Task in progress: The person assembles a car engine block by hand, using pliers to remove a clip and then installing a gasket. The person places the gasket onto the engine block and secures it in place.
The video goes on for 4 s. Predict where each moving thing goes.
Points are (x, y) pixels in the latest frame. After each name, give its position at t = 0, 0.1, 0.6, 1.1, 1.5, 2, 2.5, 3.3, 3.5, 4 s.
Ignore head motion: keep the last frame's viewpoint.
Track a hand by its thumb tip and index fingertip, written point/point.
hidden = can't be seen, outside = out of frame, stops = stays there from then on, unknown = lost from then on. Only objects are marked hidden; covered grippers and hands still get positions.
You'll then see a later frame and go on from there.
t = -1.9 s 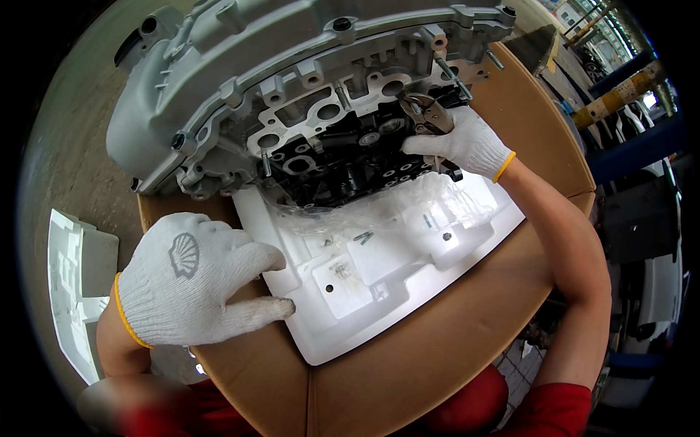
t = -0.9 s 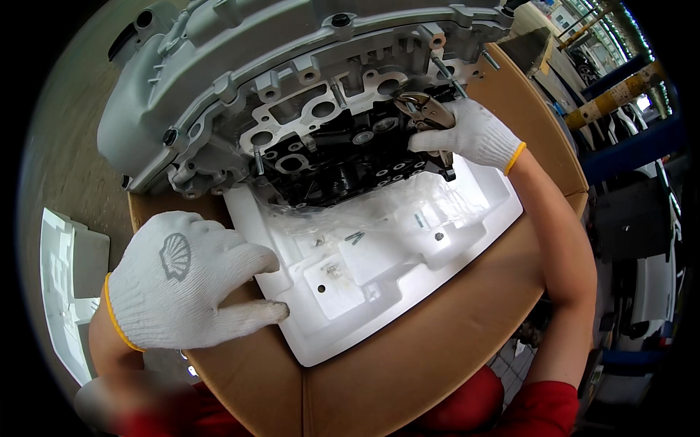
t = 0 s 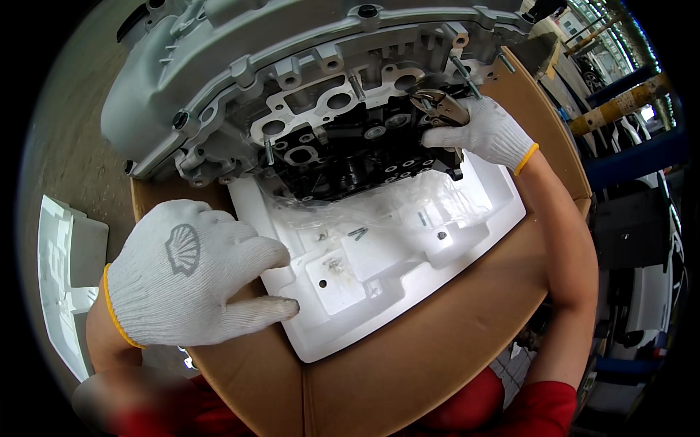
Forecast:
metal locking pliers: (446, 114) (444, 115) (429, 122) (421, 125) (443, 118) (439, 122) (433, 123) (433, 123) (428, 122) (448, 114)
right hand: (426, 139)/(451, 131) (423, 141)/(442, 137) (394, 139)/(408, 155) (381, 143)/(393, 160) (415, 141)/(437, 148) (405, 140)/(423, 151) (395, 142)/(409, 155) (396, 138)/(406, 149) (389, 135)/(400, 154) (420, 137)/(446, 139)

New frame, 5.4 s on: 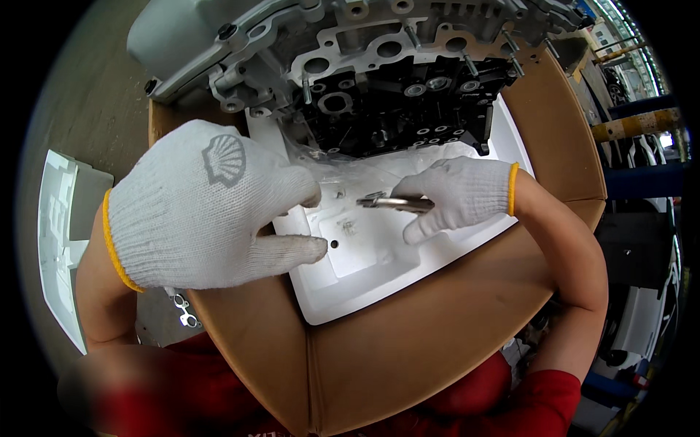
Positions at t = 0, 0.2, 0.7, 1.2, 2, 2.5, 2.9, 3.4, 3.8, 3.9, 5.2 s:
metal locking pliers: (396, 203) (355, 244) stops
metal manifold gasket: (183, 305) (183, 305) (183, 305) (183, 305) (171, 308) (137, 292) (53, 166) (311, 66) (434, 75) (419, 91) (405, 83)
left hand: (294, 249)/(282, 204) (299, 226)/(289, 197) (124, 179)/(134, 169) (170, 257)/(156, 264) (159, 257)/(146, 257) (107, 251)/(105, 243) unknown
right hand: (406, 241)/(415, 205) (410, 234)/(415, 204) (435, 194)/(439, 173) (447, 175)/(447, 159) (404, 198)/(409, 172) (422, 179)/(426, 159) (532, 127)/(498, 58) (645, 134)/(627, 119) unknown

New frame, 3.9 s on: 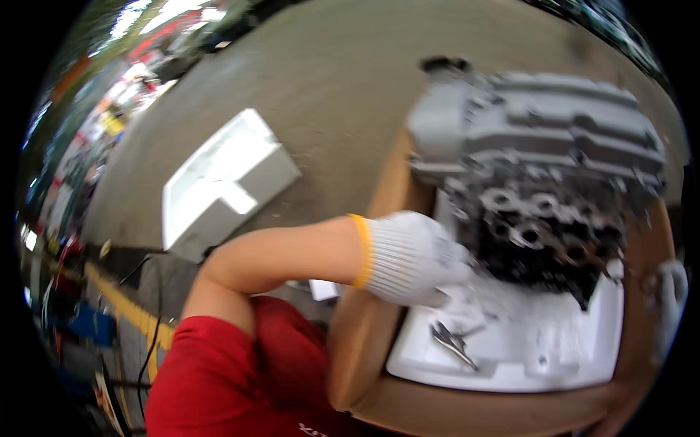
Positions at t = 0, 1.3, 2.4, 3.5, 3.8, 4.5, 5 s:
metal manifold gasket: (552, 245) (559, 238) (569, 225) (579, 229) (570, 226) (576, 227) (580, 227)
left hand: (443, 299)/(451, 276) (434, 279)/(467, 240) (430, 274)/(467, 234) (471, 232)/(498, 204) (482, 202)/(480, 188) (485, 196)/(486, 191) (483, 196)/(483, 193)

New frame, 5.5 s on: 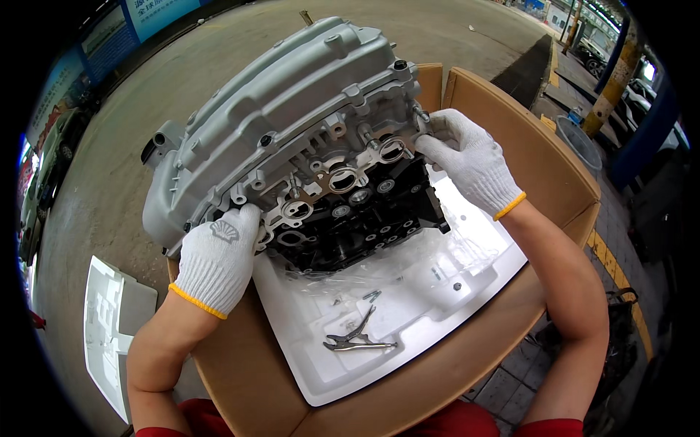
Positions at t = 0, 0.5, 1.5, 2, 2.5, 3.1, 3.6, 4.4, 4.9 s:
metal manifold gasket: (322, 188) (321, 189) (318, 182) (319, 182) (320, 184) (319, 188) (323, 186) (319, 203) (337, 187)
left hand: (254, 230)/(244, 226) (248, 231)/(243, 228) (256, 227)/(242, 224) (282, 254)/(293, 239) (280, 269)/(286, 258) (267, 289)/(264, 274) (278, 341)/(268, 335) (302, 349)/(298, 337) (299, 354)/(301, 343)
right hand: (419, 141)/(423, 132) (418, 142)/(425, 133) (415, 143)/(429, 132) (413, 138)/(432, 127) (411, 157)/(414, 139) (398, 196)/(381, 174) (335, 263)/(343, 247) (282, 234)/(286, 244) (286, 242)/(301, 233)

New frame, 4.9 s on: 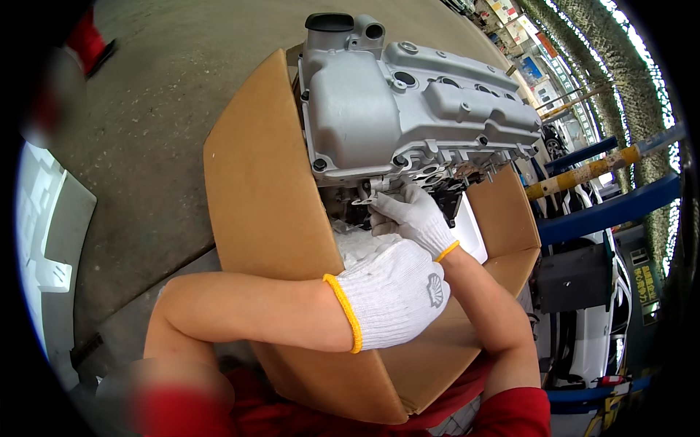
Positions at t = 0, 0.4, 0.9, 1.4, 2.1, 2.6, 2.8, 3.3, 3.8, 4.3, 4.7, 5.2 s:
metal manifold gasket: (443, 174) (442, 175) (441, 175) (444, 176) (443, 173) (422, 165) (423, 163) (425, 163) (429, 168) (442, 170) (421, 162) (422, 164)
left hand: (404, 303)/(403, 292) (407, 306)/(409, 296) (399, 317)/(411, 302) (402, 309)/(405, 299) (420, 302)/(398, 292) (407, 299)/(410, 290) (399, 301)/(407, 290) (402, 299)/(410, 289) (405, 304)/(405, 295) (401, 303)/(390, 289) stops
right hand: (372, 195)/(374, 190) (380, 198)/(375, 189) (375, 200)/(375, 191) (368, 200)/(374, 190) (387, 172)/(371, 189) (356, 192)/(355, 187) (357, 194)/(361, 190) (357, 192)/(353, 205) (356, 187)/(345, 196) (467, 193)/(457, 201) (494, 155)/(503, 151) (497, 157)/(507, 160)

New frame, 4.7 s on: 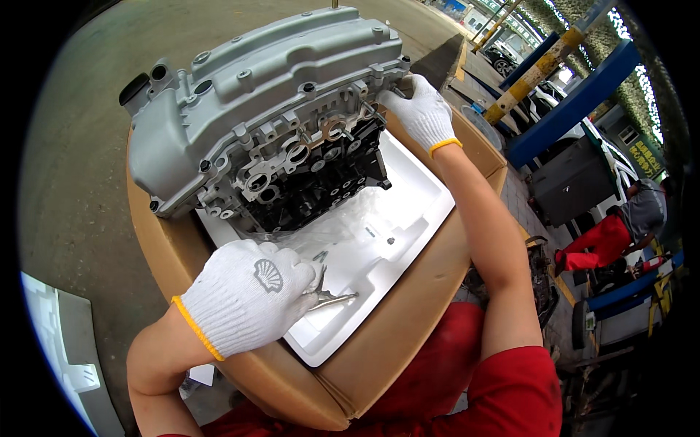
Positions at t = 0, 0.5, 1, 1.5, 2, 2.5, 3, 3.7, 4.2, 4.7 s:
metal manifold gasket: (314, 140) (315, 142) (319, 142) (318, 143) (302, 144) (309, 127) (303, 128) (312, 130) (325, 128) (329, 126)
left hand: (307, 299)/(291, 285) (307, 302)/(298, 282) (307, 298)/(293, 282) (286, 287)/(276, 256) (252, 231)/(237, 227) (219, 201)/(235, 214) (215, 196)/(228, 209) (212, 181)/(232, 218) (232, 166)/(248, 186) (271, 140)/(279, 161)
right hand: (383, 93)/(401, 85) (391, 94)/(408, 92) (393, 93)/(407, 88) (392, 97)/(406, 86) (381, 97)/(392, 87) (397, 98)/(399, 83) (405, 97)/(402, 93) (393, 97)/(390, 90) (389, 100)/(399, 96) (383, 99)/(396, 95)

